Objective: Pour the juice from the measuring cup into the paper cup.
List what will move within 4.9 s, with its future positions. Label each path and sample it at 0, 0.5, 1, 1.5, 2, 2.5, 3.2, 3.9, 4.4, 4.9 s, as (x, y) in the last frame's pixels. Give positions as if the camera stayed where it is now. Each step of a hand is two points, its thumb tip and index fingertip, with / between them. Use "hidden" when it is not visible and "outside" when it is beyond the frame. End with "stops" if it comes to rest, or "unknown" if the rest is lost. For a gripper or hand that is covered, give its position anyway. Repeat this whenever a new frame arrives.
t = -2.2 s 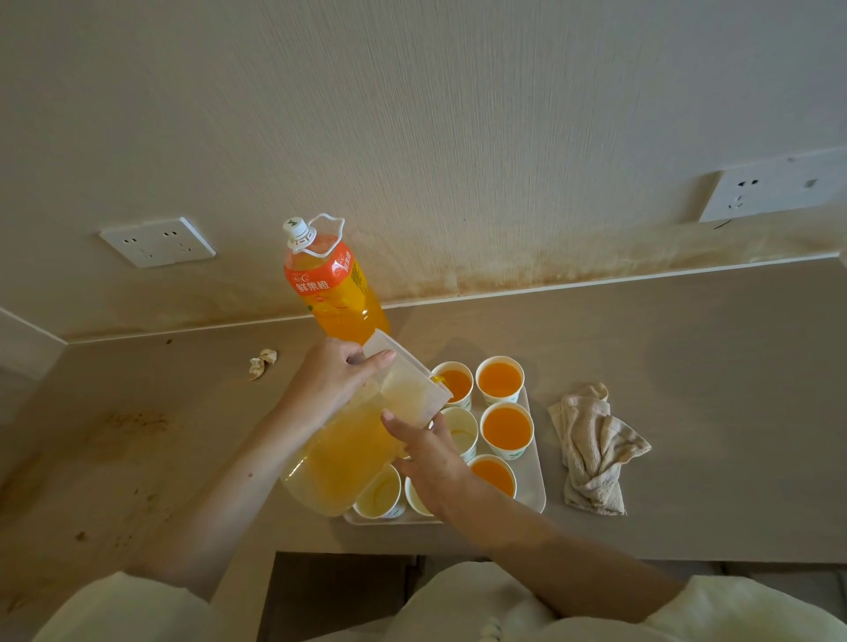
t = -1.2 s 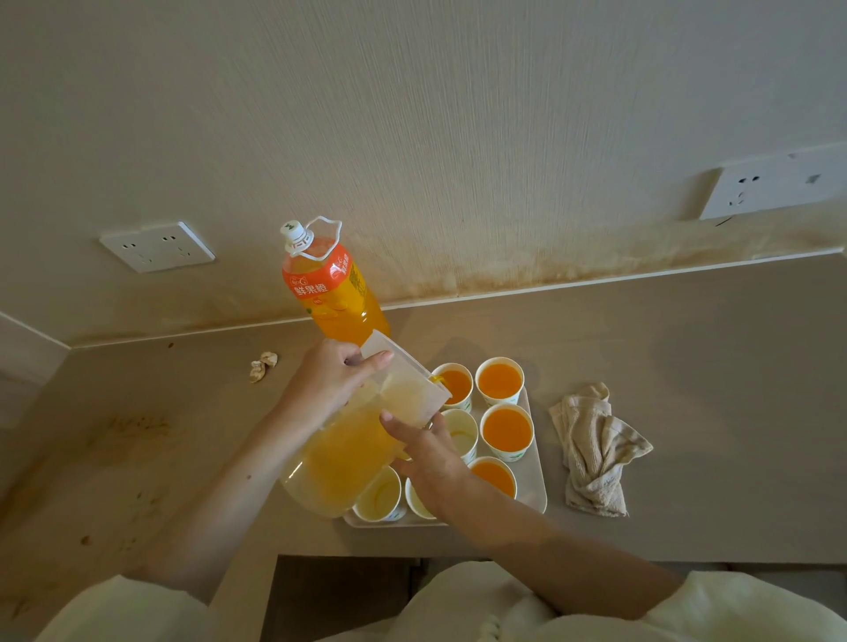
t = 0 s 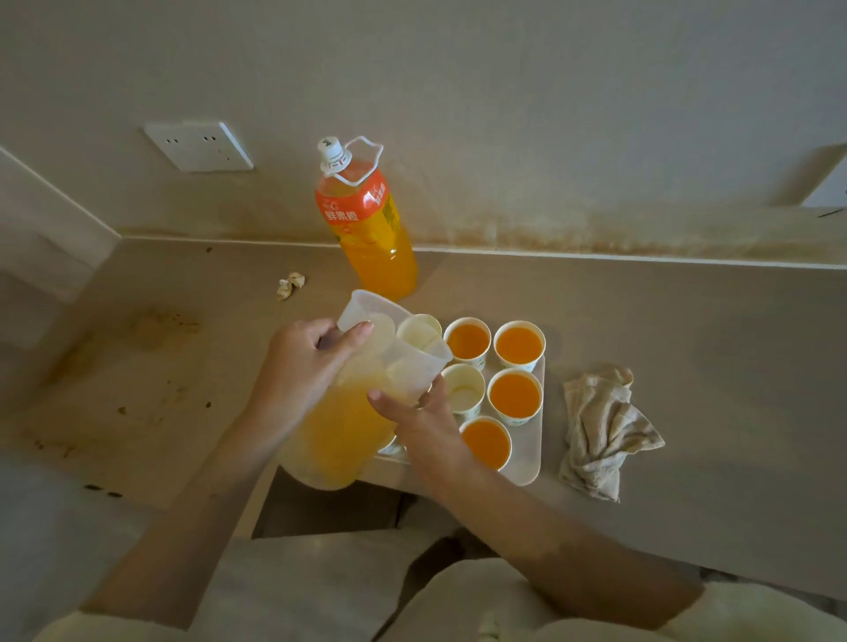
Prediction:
translucent plastic measuring cup: (361, 397) (355, 438) (361, 435) stops
left hand: (373, 322)/(329, 362) (376, 368)/(333, 400) (399, 365)/(353, 393) (401, 362)/(358, 389) (401, 363)/(359, 394) stops
right hand: (360, 395)/(409, 354) (342, 435)/(406, 391) (361, 431)/(413, 396) (368, 429)/(414, 392) stops

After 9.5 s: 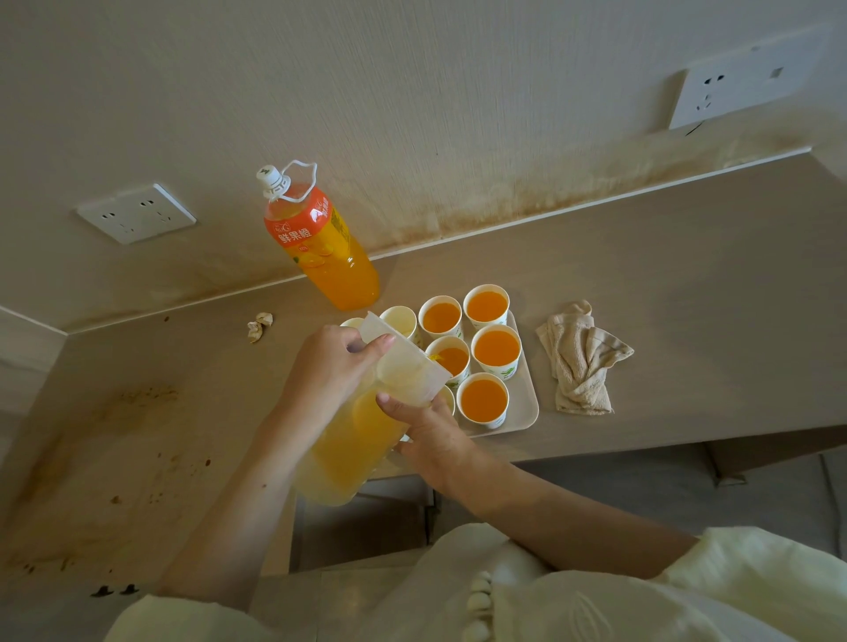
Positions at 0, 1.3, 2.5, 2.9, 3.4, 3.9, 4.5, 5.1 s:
left hand: (389, 330)/(360, 364) (392, 328)/(364, 364) (393, 329)/(364, 363) (393, 328)/(364, 363) (395, 326)/(364, 361) (395, 324)/(362, 359) (392, 324)/(363, 359) (369, 332)/(338, 373)

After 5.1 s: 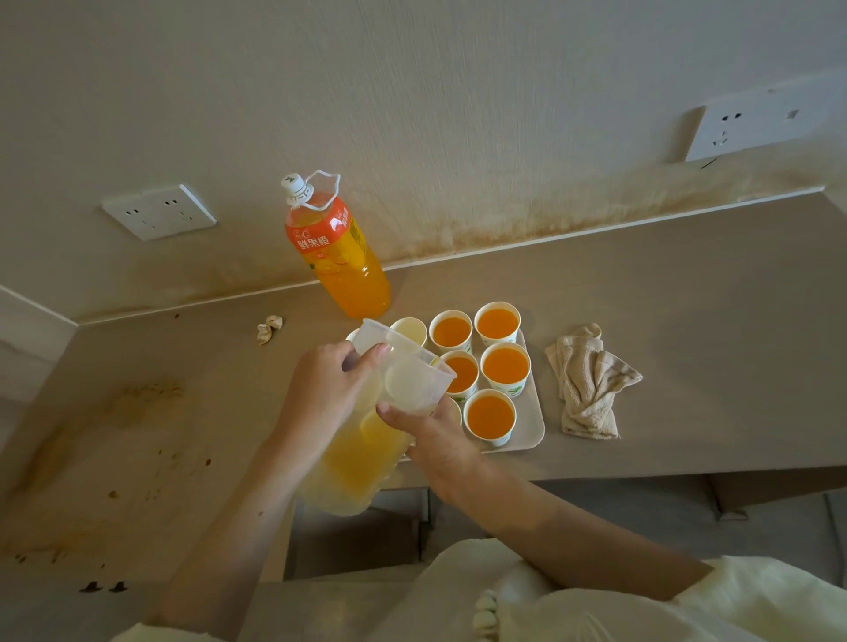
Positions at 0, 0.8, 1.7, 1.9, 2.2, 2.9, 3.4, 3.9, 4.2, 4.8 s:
translucent plastic measuring cup: (373, 421) (345, 474) (346, 478) (347, 478) (345, 477) (350, 473) stops
left hand: (385, 342)/(351, 380) (354, 399)/(319, 437) (371, 400)/(333, 438) (374, 399)/(336, 434) (375, 397)/(337, 431) (379, 393)/(342, 426) stops
right hand: (368, 405)/(401, 370) (339, 469)/(394, 432) (338, 477)/(383, 434) (342, 479)/(383, 438) (341, 481)/(382, 435) (345, 476)/(377, 429) (348, 472)/(378, 431) stops

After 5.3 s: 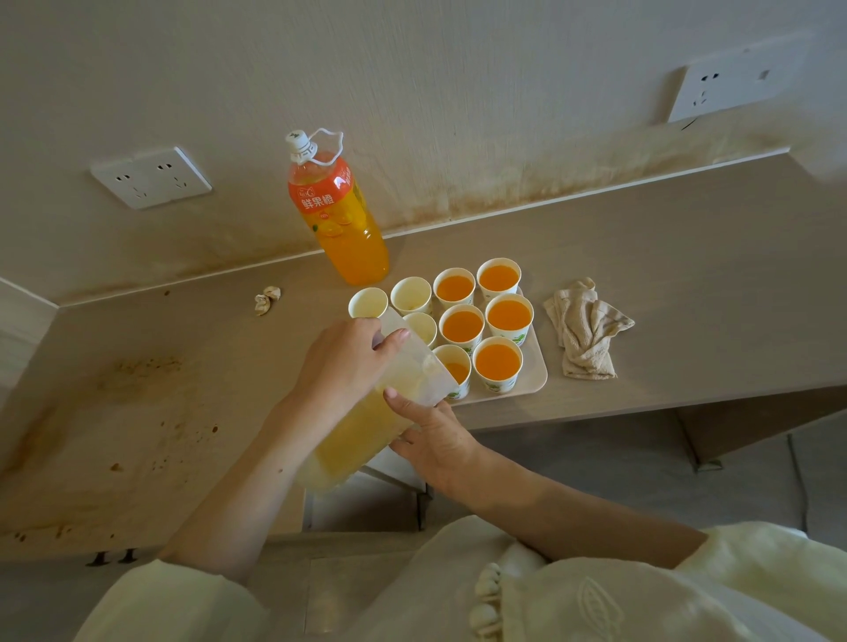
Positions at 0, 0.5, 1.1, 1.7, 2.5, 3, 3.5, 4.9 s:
left hand: (402, 326)/(368, 353) (403, 325)/(368, 353) (402, 326)/(367, 353) (405, 323)/(367, 348) (404, 324)/(366, 348) (402, 322)/(365, 347) (400, 322)/(363, 344) (415, 316)/(379, 340)

